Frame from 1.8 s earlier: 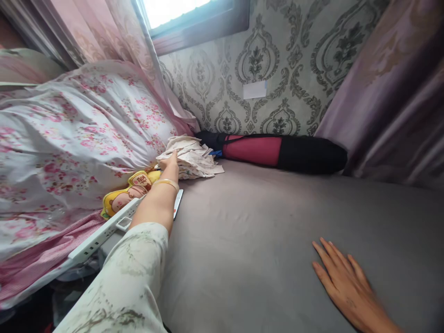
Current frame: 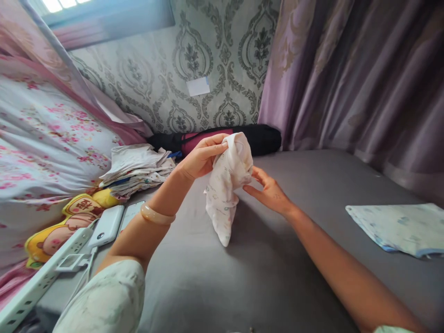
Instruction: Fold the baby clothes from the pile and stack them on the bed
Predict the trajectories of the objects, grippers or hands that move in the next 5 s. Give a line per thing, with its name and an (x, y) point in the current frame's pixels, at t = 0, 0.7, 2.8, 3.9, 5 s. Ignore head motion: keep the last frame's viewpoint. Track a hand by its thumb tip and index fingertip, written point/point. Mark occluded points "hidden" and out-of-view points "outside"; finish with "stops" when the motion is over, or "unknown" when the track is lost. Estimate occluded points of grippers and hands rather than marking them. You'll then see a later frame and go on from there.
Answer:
white patterned long-sleeve baby shirt: (228, 185) (247, 211) (239, 168) (248, 197) (242, 224)
left hand: (230, 141)/(232, 144) (222, 183)/(218, 182) (212, 140)/(208, 142) (188, 152)/(196, 147) (219, 183)/(218, 185)
right hand: (243, 186)/(243, 169) (265, 185)/(263, 183) (269, 129)/(274, 132) (306, 149)/(301, 149) (257, 183)/(258, 184)

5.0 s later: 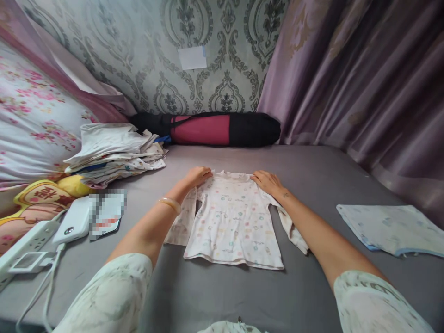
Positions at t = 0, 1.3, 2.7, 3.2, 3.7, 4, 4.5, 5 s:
white patterned long-sleeve baby shirt: (233, 218) (236, 206) (235, 205) (234, 207) (234, 207) (234, 207) (234, 207) (229, 206)
left hand: (212, 174)/(210, 177) (221, 168)/(218, 164) (268, 189)/(263, 176) (267, 191)/(263, 177) (269, 192)/(262, 177) (271, 193)/(262, 177) (245, 195)/(243, 190) (191, 228)/(191, 216)
right hand: (252, 177)/(253, 178) (258, 166)/(257, 166) (321, 196)/(320, 192) (275, 188)/(272, 180) (271, 190)/(275, 183) (297, 197)/(303, 190) (248, 185)/(249, 175) (232, 179)/(234, 171)

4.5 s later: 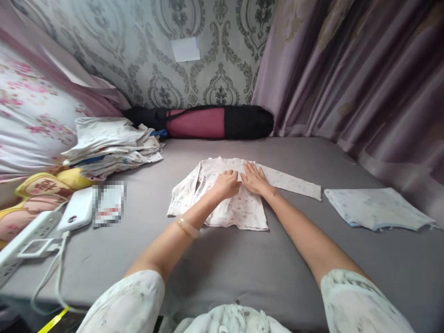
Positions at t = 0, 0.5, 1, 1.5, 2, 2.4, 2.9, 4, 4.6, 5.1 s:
white patterned long-sleeve baby shirt: (230, 196) (225, 194) (224, 193) (227, 188) (230, 189) (231, 188) (228, 191) stops
left hand: (239, 183)/(238, 178) (189, 213)/(190, 203) (180, 215)/(184, 211) (151, 178)/(152, 180) (156, 168)/(152, 176) (149, 170)/(147, 172) (147, 174)/(138, 175) (198, 212)/(188, 216) (191, 214)/(185, 215) (196, 181)/(192, 188)
right hand: (242, 174)/(244, 165) (228, 169)/(229, 162) (203, 168)/(203, 164) (202, 168)/(202, 163) (198, 170)/(201, 163) (197, 169)/(201, 162) (207, 163)/(208, 157) (262, 215)/(266, 221) (264, 217)/(258, 210) (265, 185)/(261, 185)

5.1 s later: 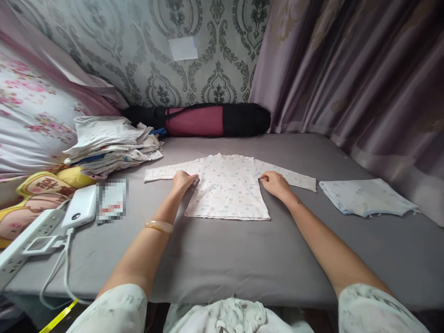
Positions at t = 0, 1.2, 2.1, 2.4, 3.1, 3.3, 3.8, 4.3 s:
left hand: (198, 177)/(193, 184) (197, 173)/(196, 172) (223, 184)/(217, 174) (225, 190)/(219, 178) (227, 169)/(226, 163) (227, 165)/(224, 158) stops
right hand: (264, 179)/(260, 179) (263, 179)/(259, 181) (235, 186)/(241, 175) (234, 190)/(238, 177) (231, 168)/(234, 161) (229, 164)/(233, 157) (234, 160)/(235, 154) unknown

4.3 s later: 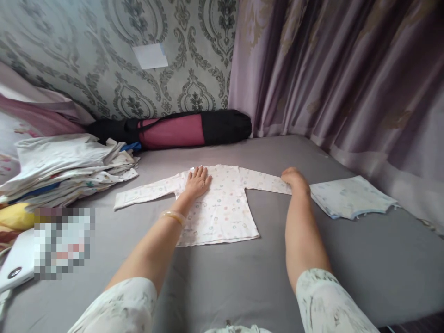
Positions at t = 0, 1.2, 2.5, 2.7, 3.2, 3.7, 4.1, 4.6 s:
left hand: (210, 177)/(206, 169) (242, 183)/(239, 171) unknown

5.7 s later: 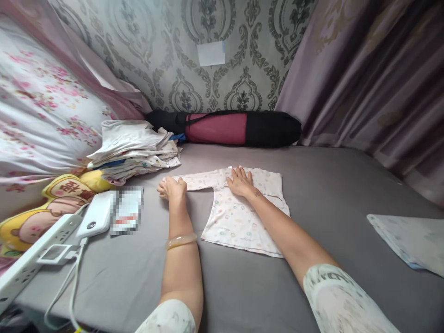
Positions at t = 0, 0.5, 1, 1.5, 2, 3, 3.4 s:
left hand: (180, 179)/(174, 180) (170, 182)/(162, 184) (166, 170)/(163, 171) (182, 148)/(182, 153) (239, 158)/(239, 162) (222, 184)/(227, 173) (221, 183)/(226, 172)
right hand: (228, 178)/(233, 169) (221, 178)/(223, 173) (213, 183)/(217, 173) (210, 177)/(218, 165) (264, 170)/(248, 177) (266, 178)/(264, 173) (273, 179)/(274, 169)

